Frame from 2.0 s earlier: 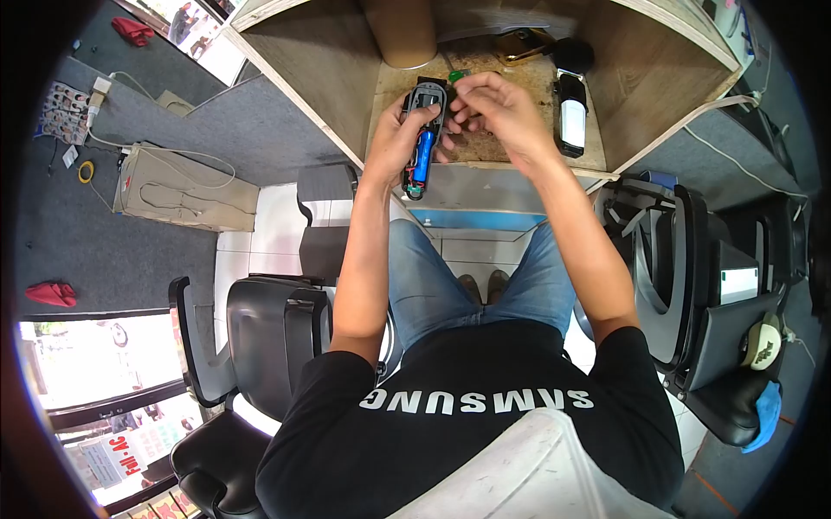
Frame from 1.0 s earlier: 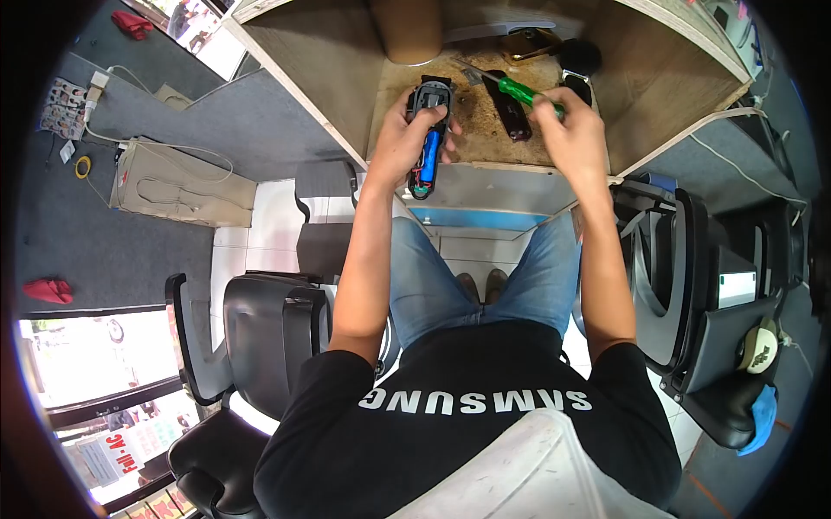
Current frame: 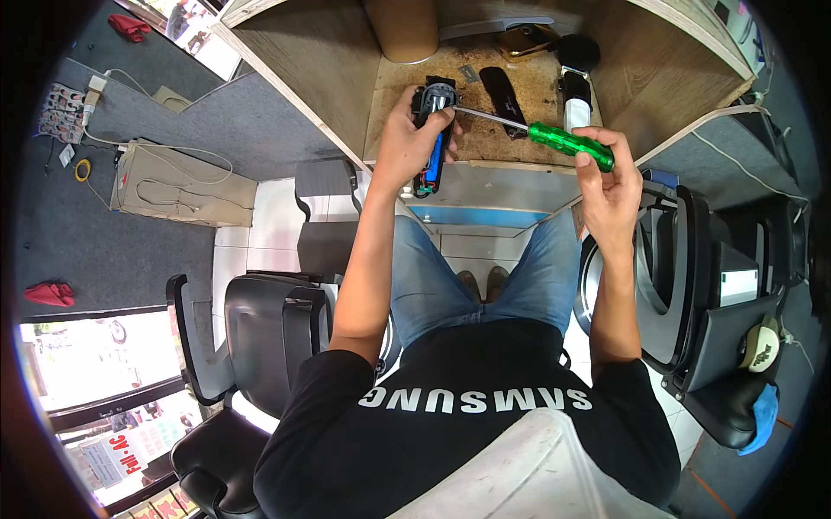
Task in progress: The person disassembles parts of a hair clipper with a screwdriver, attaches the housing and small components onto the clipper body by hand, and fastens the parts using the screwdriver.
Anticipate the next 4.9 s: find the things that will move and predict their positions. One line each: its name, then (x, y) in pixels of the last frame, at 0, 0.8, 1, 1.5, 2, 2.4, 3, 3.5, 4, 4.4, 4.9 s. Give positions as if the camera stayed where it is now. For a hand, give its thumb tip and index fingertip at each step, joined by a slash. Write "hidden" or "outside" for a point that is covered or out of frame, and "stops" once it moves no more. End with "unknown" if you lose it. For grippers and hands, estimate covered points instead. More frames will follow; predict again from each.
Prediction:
green-handled screwdriver: (535, 131) (526, 119) (516, 116) (513, 102) (506, 105) (509, 103) (522, 114) stops
right hand: (576, 152)/(578, 136) (567, 142)/(572, 114) (553, 138)/(560, 111) (536, 107)/(559, 69) (527, 114)/(551, 79) (523, 112)/(551, 82) (547, 126)/(584, 108) (538, 130)/(576, 104) (542, 120)/(574, 98) stops

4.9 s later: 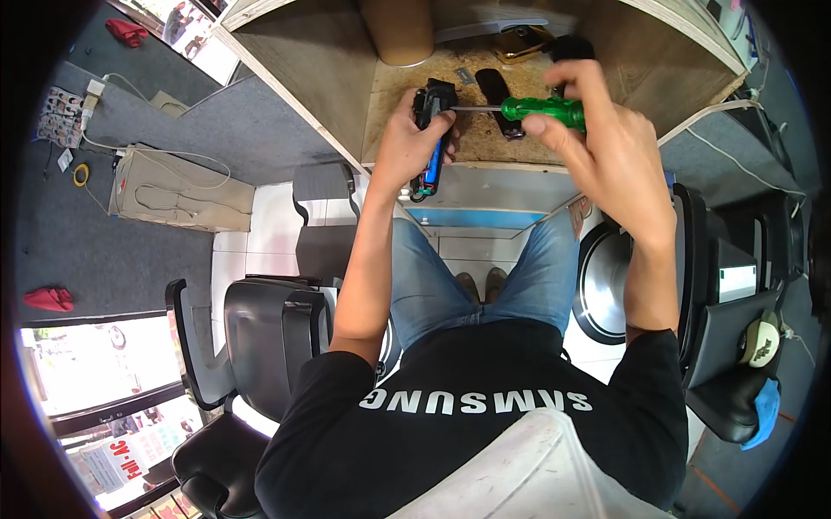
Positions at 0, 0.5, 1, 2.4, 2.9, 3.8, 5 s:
green-handled screwdriver: (510, 109) (509, 109) (507, 112) (512, 103) (520, 108) (565, 114) (491, 107)
left hand: (453, 112)/(443, 105) (453, 113)/(444, 106) (455, 114)/(444, 107) (454, 115)/(443, 108) (455, 114)/(443, 109) (439, 101)/(434, 99) (398, 98)/(444, 109)
right hand: (534, 117)/(566, 93) (534, 118)/(565, 93) (527, 122)/(562, 96) (523, 112)/(566, 89) (529, 110)/(576, 94) (547, 136)/(559, 122) (495, 119)/(500, 102)

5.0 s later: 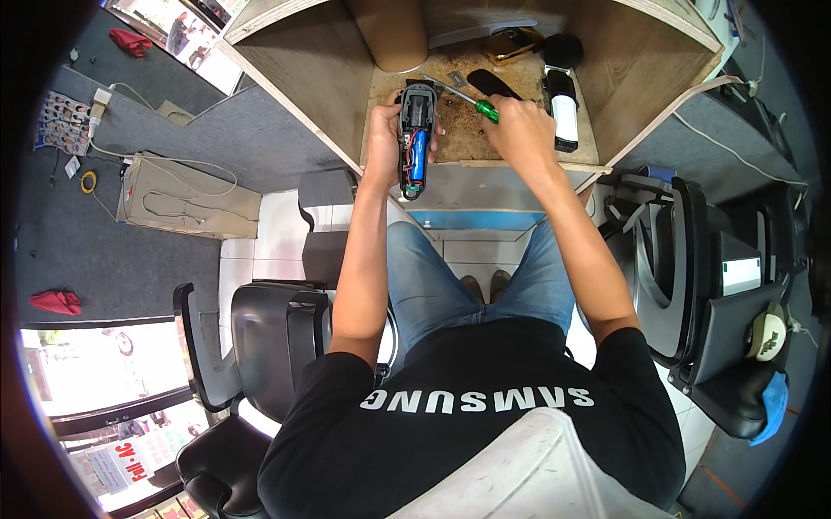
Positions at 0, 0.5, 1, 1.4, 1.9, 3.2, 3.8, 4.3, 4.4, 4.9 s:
opened black hair clipper with blue battery: (415, 139) (418, 139) (432, 133) (452, 133) (443, 137) stops
green-handled screwdriver: (483, 108) (502, 95) (504, 93) (495, 104) (483, 102) (483, 103) (474, 109) stops
left hand: (392, 102)/(437, 111) (400, 104)/(433, 102) (427, 96)/(436, 84) (454, 103)/(456, 88) (448, 103)/(451, 86) (448, 104)/(452, 85) (449, 104)/(452, 87) (453, 113)/(453, 95) (451, 113)/(453, 97) (446, 110)/(453, 101)
right hand: (487, 119)/(492, 103) (489, 102)/(497, 103) (483, 100)/(484, 104) (478, 111)/(479, 107) (466, 109)/(470, 106) (466, 109)/(471, 103) (467, 117)/(476, 105) (462, 117)/(468, 105) stops

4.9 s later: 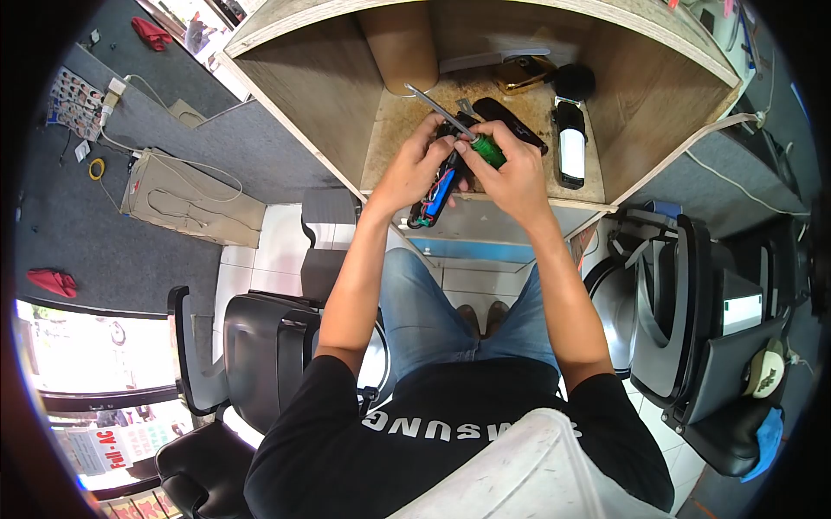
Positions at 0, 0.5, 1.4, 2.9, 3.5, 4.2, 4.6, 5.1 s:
opened black hair clipper with blue battery: (443, 170) (424, 155) (432, 157) stops
green-handled screwdriver: (478, 141) (483, 134) (509, 170) (496, 130) (491, 126) (501, 125) (491, 123) (491, 129)
left hand: (450, 139)/(459, 129) (415, 119)/(431, 107) (429, 125)/(440, 112) (434, 130)/(445, 115) stops
right hand: (461, 146)/(473, 131) (478, 149)/(490, 125) (513, 184)/(516, 161) (536, 152)/(527, 121) (523, 140)/(529, 120) (531, 133)/(541, 102) (524, 135)/(532, 106) (517, 128)/(541, 107)

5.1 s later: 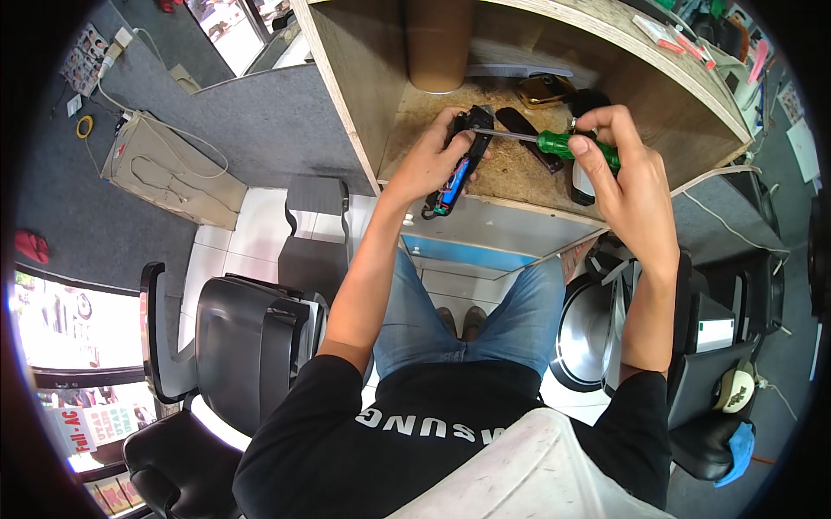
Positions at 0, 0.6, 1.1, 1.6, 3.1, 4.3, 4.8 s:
right hand: (570, 146)/(590, 131) (576, 149)/(598, 136) (575, 147)/(599, 129) (571, 151)/(599, 135) (563, 158)/(597, 140) (563, 165)/(600, 147) (562, 154)/(599, 133)

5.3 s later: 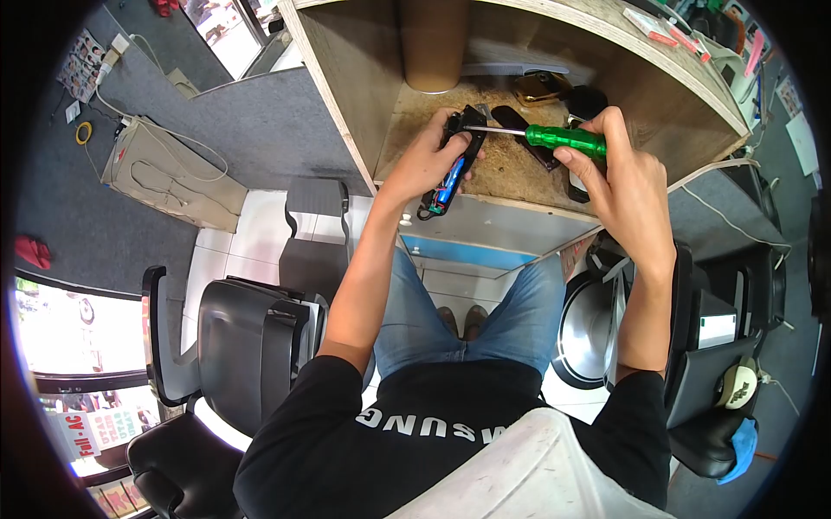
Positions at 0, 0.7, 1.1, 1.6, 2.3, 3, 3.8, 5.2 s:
right hand: (562, 148)/(594, 129) (558, 150)/(598, 134) (565, 148)/(600, 129) (570, 157)/(605, 143) (561, 154)/(603, 145) (563, 162)/(596, 147) (557, 156)/(581, 147) (546, 152)/(562, 141)

